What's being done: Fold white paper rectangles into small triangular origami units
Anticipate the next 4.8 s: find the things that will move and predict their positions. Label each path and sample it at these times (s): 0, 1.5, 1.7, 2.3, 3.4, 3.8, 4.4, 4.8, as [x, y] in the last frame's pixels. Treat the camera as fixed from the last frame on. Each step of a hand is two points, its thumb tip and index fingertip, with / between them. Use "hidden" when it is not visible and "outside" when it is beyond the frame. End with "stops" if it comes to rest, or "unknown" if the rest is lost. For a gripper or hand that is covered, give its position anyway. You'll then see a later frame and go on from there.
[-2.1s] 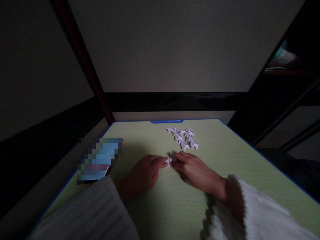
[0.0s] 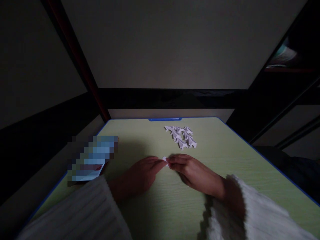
left hand: [155, 170]/[168, 165] [160, 169]/[164, 169] [160, 171]/[165, 172] [157, 172]/[166, 168] [151, 171]/[163, 168] [149, 168]/[161, 164] [157, 172]/[164, 167] [156, 169]/[165, 165]
right hand: [176, 170]/[164, 168] [176, 169]/[165, 167] [176, 169]/[165, 168] [177, 171]/[164, 167] [179, 170]/[171, 169] [181, 167]/[171, 167] [169, 179]/[164, 166] [166, 169]/[165, 164]

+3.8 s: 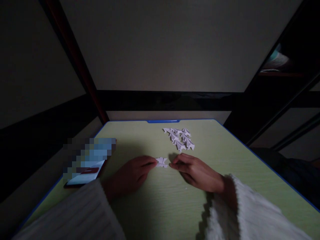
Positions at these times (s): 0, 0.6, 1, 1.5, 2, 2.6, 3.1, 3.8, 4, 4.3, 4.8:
left hand: [146, 171]/[158, 167] [154, 175]/[161, 169] [153, 172]/[162, 168] [159, 162]/[159, 155] [159, 162]/[159, 164] [158, 160]/[157, 163] [157, 160]/[158, 161] [149, 155]/[150, 157] [148, 156]/[150, 157] [148, 157]/[150, 156] [145, 156]/[148, 154]
right hand: [178, 170]/[168, 169] [166, 182]/[161, 169] [164, 172]/[163, 167] [165, 159]/[164, 161] [166, 165]/[163, 153] [164, 167]/[164, 156] [161, 166]/[162, 162] [160, 187]/[157, 169] [160, 186]/[158, 171] [160, 186]/[159, 173] [162, 184]/[160, 174]

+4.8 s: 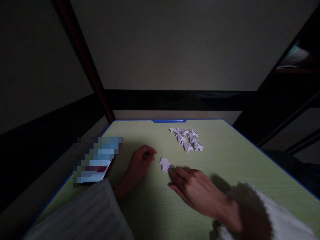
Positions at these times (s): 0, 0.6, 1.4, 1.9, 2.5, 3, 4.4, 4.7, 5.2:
small white folded origami piece: [166, 165] [165, 165] [160, 179] [157, 164] [161, 166] [161, 161] [160, 158] [161, 159] [166, 159]
left hand: [153, 156]/[156, 154] [153, 157]/[156, 155] [156, 158]/[157, 155] [145, 164]/[158, 149] [152, 157]/[159, 153] [149, 156]/[154, 152] [154, 158]/[158, 156] [159, 161]/[161, 163] [165, 166]/[165, 167]
right hand: [171, 185]/[168, 175] [171, 185]/[170, 179] [175, 183]/[174, 186] [175, 183]/[176, 186] [171, 191]/[166, 178] [168, 191]/[164, 174] [166, 183]/[165, 175] [166, 183]/[165, 175] [170, 164]/[169, 159]

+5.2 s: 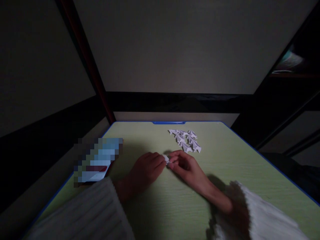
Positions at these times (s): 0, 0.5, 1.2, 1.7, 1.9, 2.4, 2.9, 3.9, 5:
left hand: [165, 166]/[165, 167] [164, 157]/[164, 160] [170, 160]/[169, 168] [170, 160]/[170, 169] [169, 161]/[169, 170] [169, 162]/[170, 171] [170, 162]/[169, 171] [169, 163]/[168, 170] [168, 161]/[168, 161]
right hand: [169, 164]/[168, 159] [173, 160]/[175, 158] [171, 163]/[177, 158] [169, 166]/[170, 162] [169, 166]/[167, 166] [169, 164]/[166, 165] [169, 168]/[172, 163] [169, 163]/[171, 166] [170, 164]/[172, 167]

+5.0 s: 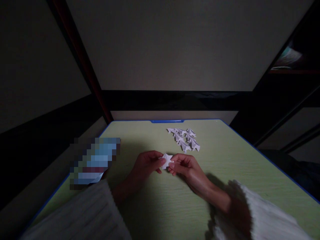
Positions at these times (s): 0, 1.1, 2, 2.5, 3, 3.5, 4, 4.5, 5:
small white folded origami piece: [167, 161] [170, 159] [167, 156] [167, 157] [173, 152] [171, 149] [167, 142] stops
small white folded origami piece: [185, 147] [185, 147] [185, 147] [185, 147] [185, 147] [182, 147] [179, 151] [171, 155] [171, 155]
left hand: [166, 161]/[167, 161] [168, 163]/[169, 168] [162, 160]/[162, 158] [159, 162]/[162, 162] [170, 176]/[175, 165] [177, 179]/[180, 163] [172, 159]/[173, 148] [171, 159]/[166, 155] [171, 156]/[165, 146]
right hand: [168, 164]/[170, 167] [171, 156]/[172, 160] [171, 159]/[173, 158] [180, 161]/[175, 162] [184, 158]/[178, 158] [189, 151]/[180, 149] [185, 154]/[176, 150] [174, 161]/[169, 154] [174, 161]/[172, 158]

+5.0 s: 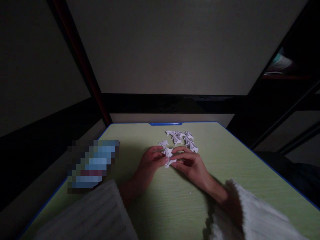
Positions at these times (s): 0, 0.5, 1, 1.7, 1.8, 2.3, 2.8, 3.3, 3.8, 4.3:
small white folded origami piece: [169, 157] [167, 159] [169, 157] [174, 157] [172, 160] [171, 162] [173, 165] [174, 163] [173, 166] [173, 166]
left hand: [169, 158]/[164, 149] [171, 160]/[169, 158] [170, 160]/[167, 160] [160, 153]/[161, 152] [161, 155]/[163, 156] [166, 170]/[173, 163] [173, 173]/[175, 174] [172, 166]/[174, 175] [170, 163]/[174, 170] [170, 162]/[172, 166]
right hand: [172, 164]/[170, 160] [170, 166]/[173, 168] [170, 161]/[174, 161] [177, 164]/[174, 165] [176, 168]/[173, 170] [177, 170]/[171, 171] [178, 168]/[175, 167] [177, 167]/[175, 165] [176, 164]/[175, 160] [177, 163]/[174, 159]

